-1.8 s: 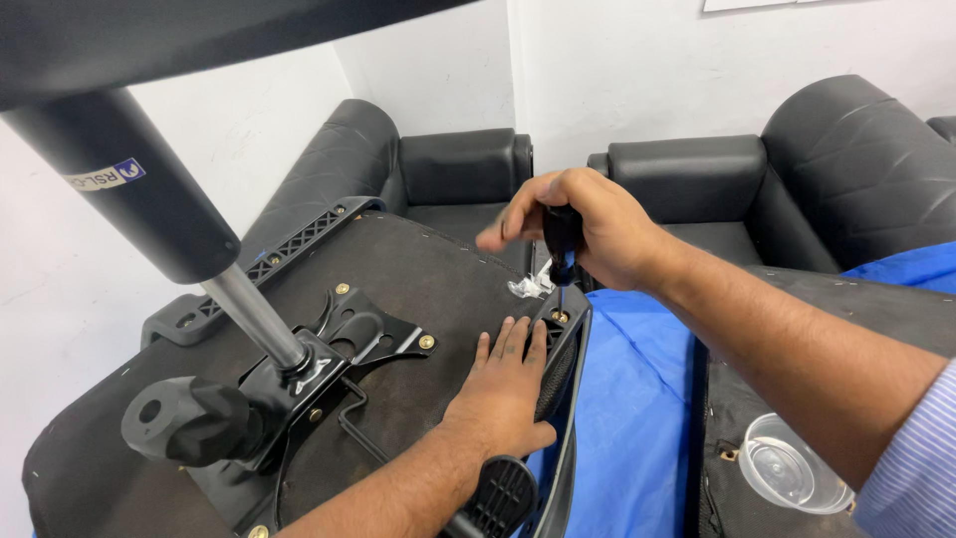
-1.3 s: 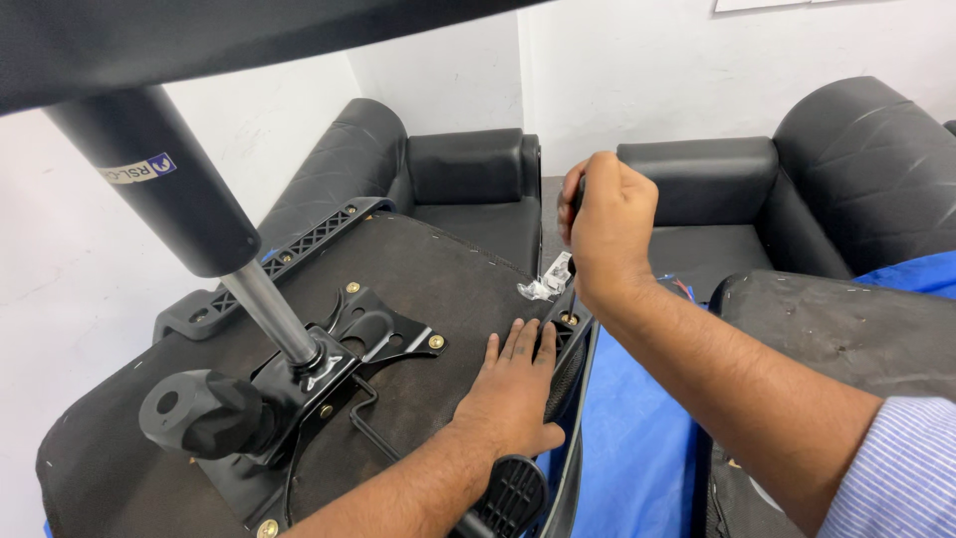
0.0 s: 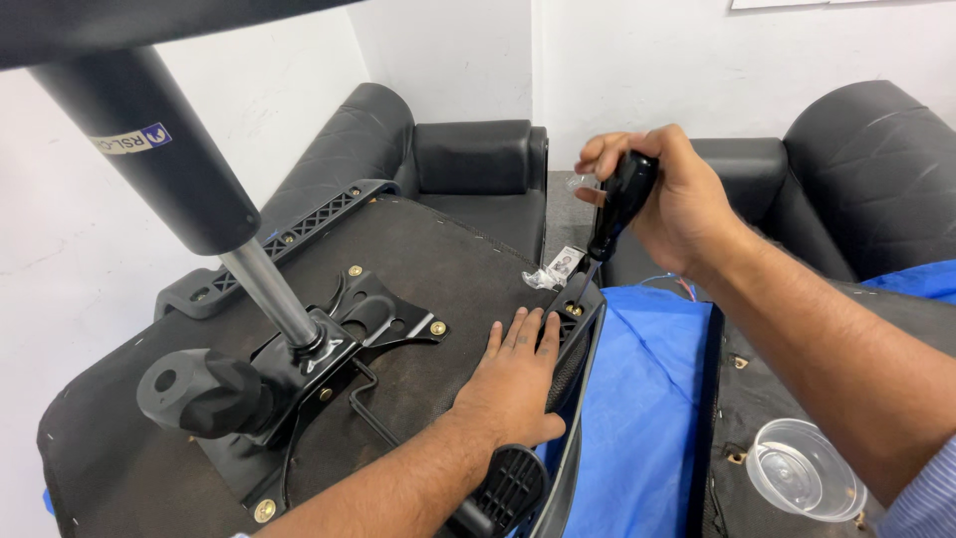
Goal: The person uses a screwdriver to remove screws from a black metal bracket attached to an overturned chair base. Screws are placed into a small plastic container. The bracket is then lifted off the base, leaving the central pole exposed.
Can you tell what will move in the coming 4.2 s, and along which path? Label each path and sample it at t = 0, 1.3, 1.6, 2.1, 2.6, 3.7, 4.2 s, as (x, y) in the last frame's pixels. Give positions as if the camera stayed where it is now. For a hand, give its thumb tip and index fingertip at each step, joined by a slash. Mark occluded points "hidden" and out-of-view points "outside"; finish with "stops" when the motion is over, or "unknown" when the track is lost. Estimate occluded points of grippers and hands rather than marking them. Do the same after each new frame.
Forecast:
black-handled screwdriver: (609, 229) (604, 235) (588, 235) (594, 234) (585, 238) (588, 238) (592, 245)
right hand: (635, 130)/(596, 169) (633, 142)/(614, 178) (607, 148)/(578, 187) (610, 135)/(595, 182) (587, 146)/(560, 193) (594, 135)/(589, 178) (609, 151)/(575, 196)

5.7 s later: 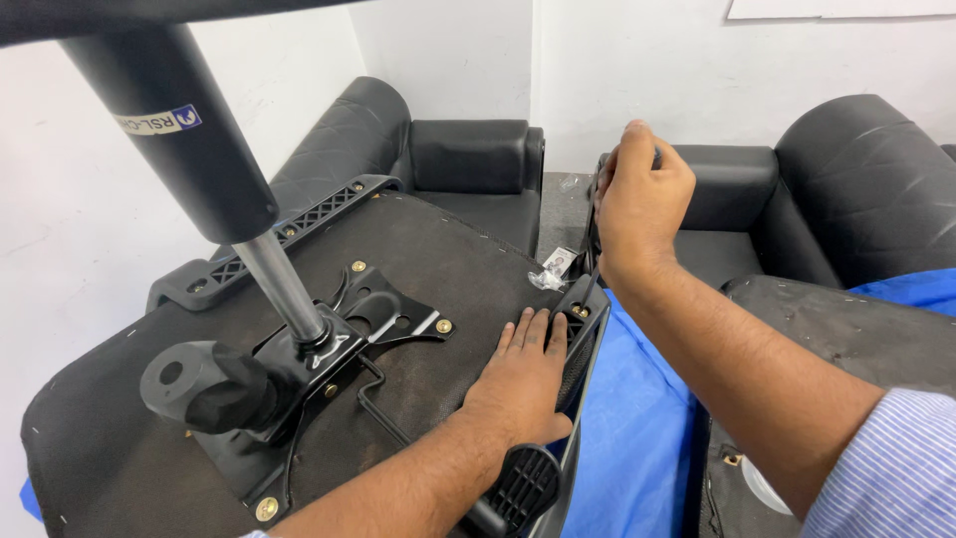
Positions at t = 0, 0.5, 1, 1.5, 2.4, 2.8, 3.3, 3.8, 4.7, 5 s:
black-handled screwdriver: (596, 239) (754, 172) (877, 485) (819, 442) (817, 431) stops
overturned black office chair seat with pole: (332, 348) (332, 348) (332, 348) (332, 348) (332, 348) (339, 352) (340, 351) (343, 341) (340, 347) (344, 332)
left hand: (561, 419)/(557, 312) (557, 417)/(556, 311) (561, 420)/(559, 312) (558, 420)/(561, 314) (569, 410)/(557, 311) (556, 355)/(542, 309) (328, 209)/(276, 196) (340, 220)/(308, 239) (281, 353)/(230, 336) (282, 344)/(221, 332)
right hand: (631, 116)/(611, 170) (807, 117)/(792, 89) (782, 432)/(796, 400) (761, 472)/(719, 434) (641, 372)/(635, 363) (576, 312)/(583, 330) (550, 340)/(520, 360) (541, 346)/(539, 355) (536, 346)/(515, 368) (544, 308)/(521, 318)

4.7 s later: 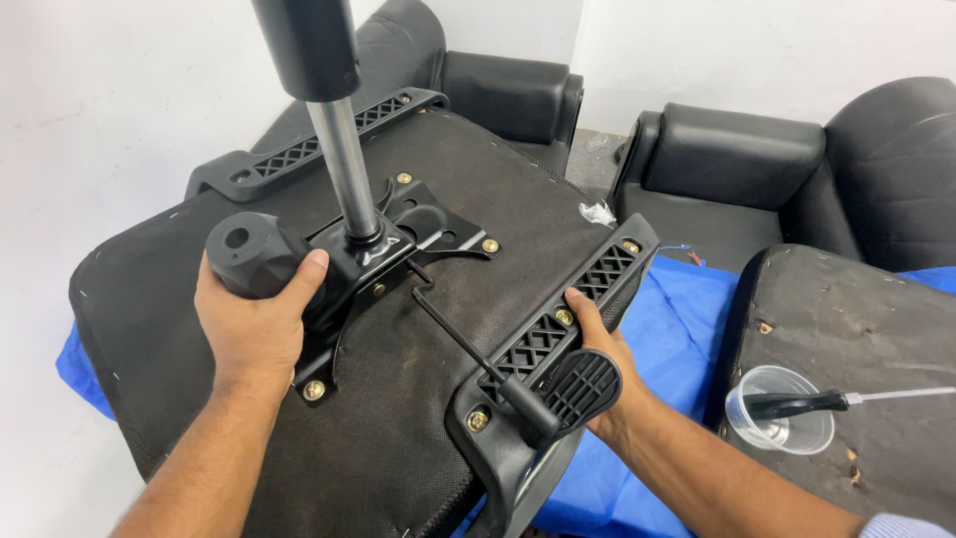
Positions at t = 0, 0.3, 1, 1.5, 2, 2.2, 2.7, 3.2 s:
left hand: (321, 259)/(272, 236) (324, 250)/(266, 229) (350, 270)/(282, 259) (347, 248)/(290, 223) (395, 347)/(284, 277) (387, 356)/(294, 286) (350, 369)/(277, 280) (318, 412)/(235, 313)
right hand: (569, 292)/(543, 314) (583, 257)/(556, 266) (578, 216)/(548, 244) (578, 227)/(553, 255) (659, 213)/(608, 233) (754, 232)/(732, 225) (380, 432)/(428, 330) (372, 427)/(415, 326)

